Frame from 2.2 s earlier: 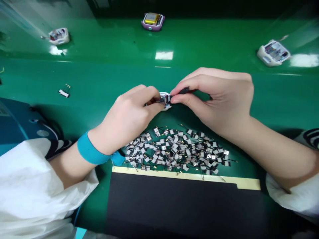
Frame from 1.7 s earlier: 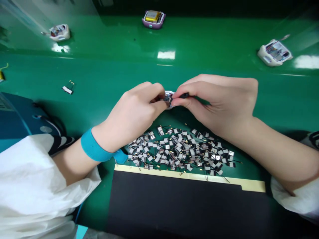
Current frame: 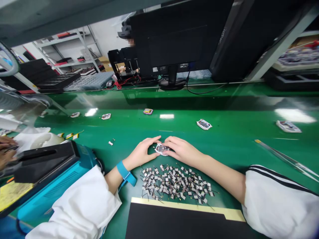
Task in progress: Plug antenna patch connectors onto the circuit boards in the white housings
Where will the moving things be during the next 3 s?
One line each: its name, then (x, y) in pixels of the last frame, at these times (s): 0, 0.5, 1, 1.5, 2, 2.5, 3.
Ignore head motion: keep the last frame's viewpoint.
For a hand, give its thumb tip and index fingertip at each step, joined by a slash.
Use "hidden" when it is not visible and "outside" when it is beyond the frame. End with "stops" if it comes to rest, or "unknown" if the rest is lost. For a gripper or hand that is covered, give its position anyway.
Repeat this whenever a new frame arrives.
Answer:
right hand: (163, 152)/(161, 147) (160, 146)/(162, 145) (158, 146)/(162, 147) (162, 146)/(161, 147) (159, 145)/(160, 146) (162, 149)/(161, 148) (161, 147)/(161, 147)

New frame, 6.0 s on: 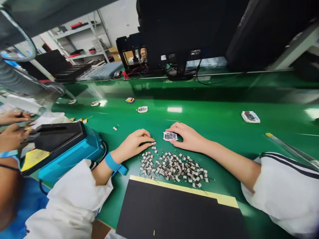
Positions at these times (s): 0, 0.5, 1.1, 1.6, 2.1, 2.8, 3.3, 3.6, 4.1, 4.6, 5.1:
left hand: (152, 145)/(156, 142) (151, 141)/(154, 142) (153, 143)/(146, 141) (151, 143)/(147, 142) (148, 145)/(150, 137) (144, 141)/(150, 141) (139, 135)/(143, 135) (141, 137)/(142, 137) (151, 143)/(157, 136) (161, 136)/(164, 136) (166, 136)/(168, 138)
right hand: (172, 141)/(166, 132) (168, 147)/(166, 131) (169, 142)/(168, 133) (170, 138)/(179, 133) (172, 135)/(179, 133) (173, 135)/(177, 132) (170, 145)/(168, 133) (167, 136)/(175, 134) (171, 144)/(170, 134) (170, 133)/(167, 129) (169, 140)/(168, 133)

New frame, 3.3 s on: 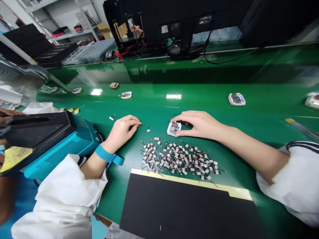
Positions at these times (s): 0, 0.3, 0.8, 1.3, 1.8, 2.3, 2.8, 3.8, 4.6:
left hand: (139, 125)/(142, 125) (140, 128)/(142, 127) (153, 133)/(159, 125) (164, 125)/(167, 126) (169, 125)/(171, 128) (170, 125)/(172, 127) (172, 125)/(173, 128) (173, 127)/(172, 127) (173, 126)/(170, 128)
right hand: (174, 135)/(171, 122) (170, 125)/(179, 122) (174, 133)/(173, 122) (174, 122)/(170, 117) (173, 130)/(171, 121) (173, 129)/(172, 122) (173, 129)/(172, 122) (174, 129)/(172, 122) (189, 113)/(181, 116)

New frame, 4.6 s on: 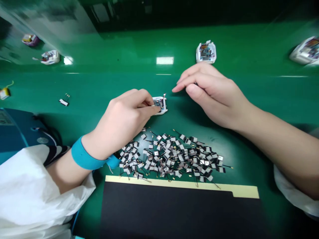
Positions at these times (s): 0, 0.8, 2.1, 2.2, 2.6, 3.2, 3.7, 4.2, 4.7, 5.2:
white housing with circuit board: (159, 106) (158, 106) (158, 107) (158, 106) (158, 106) (157, 106) (152, 101) (153, 102) (156, 101) (154, 100)
black stick tool: hidden (169, 98) (171, 96) (179, 89) (176, 92) (169, 100) (160, 102) (183, 95) (180, 93) (177, 91)
left hand: (159, 110)/(156, 113) (154, 112)/(158, 111) (154, 110)/(157, 112) (154, 110)/(158, 112) (154, 110)/(158, 111) (153, 109)/(158, 111) (150, 106)/(156, 109) (150, 107)/(156, 104) (149, 106)/(155, 102) (152, 112)/(158, 106)
right hand: (188, 84)/(173, 92) (158, 109)/(177, 104) (161, 97)/(182, 98) (168, 90)/(192, 92) (164, 92)/(185, 94) (160, 105)/(179, 106) (162, 105)/(171, 114) (175, 101)/(176, 83) (166, 111)/(158, 98) (165, 103)/(165, 107)

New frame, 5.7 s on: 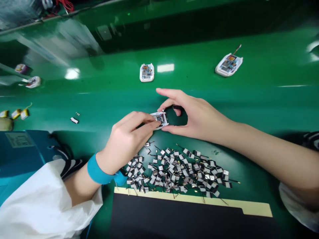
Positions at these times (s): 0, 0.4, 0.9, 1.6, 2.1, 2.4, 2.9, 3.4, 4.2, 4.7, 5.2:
black stick tool: (174, 108) (176, 106) (176, 106) (176, 107) (176, 107) (176, 107) (176, 107) (175, 109) (173, 112) (170, 116) (169, 115)
right hand: (164, 129)/(154, 93) (164, 129)/(156, 100) (165, 129)/(158, 101) (165, 128)/(158, 102) (165, 128)/(158, 103) (166, 128)/(159, 102) (165, 127)/(159, 106) (182, 117)/(180, 114) (160, 119)/(176, 119) (157, 122)/(178, 124) (160, 123)/(177, 125)

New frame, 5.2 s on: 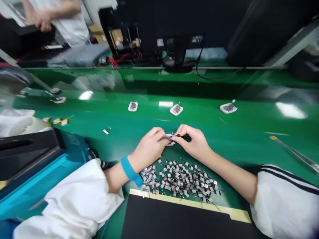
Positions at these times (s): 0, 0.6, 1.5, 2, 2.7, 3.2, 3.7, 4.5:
white housing with circuit board: (133, 106) (135, 106) (154, 139) (153, 138) (153, 139) (155, 139) (155, 139) (153, 127)
left hand: (168, 143)/(171, 144) (159, 142)/(160, 142) (146, 151)/(153, 136) (148, 148)/(150, 130) (151, 151)/(152, 128) (151, 150)/(150, 127) (152, 152)/(150, 127) (148, 135)/(142, 116)
right hand: (174, 140)/(184, 142) (129, 110)/(131, 106) (149, 142)/(151, 141) (150, 142)/(153, 142) (150, 140)/(153, 141) (151, 139)/(149, 139) (153, 142)/(149, 142) (151, 125)/(144, 122)

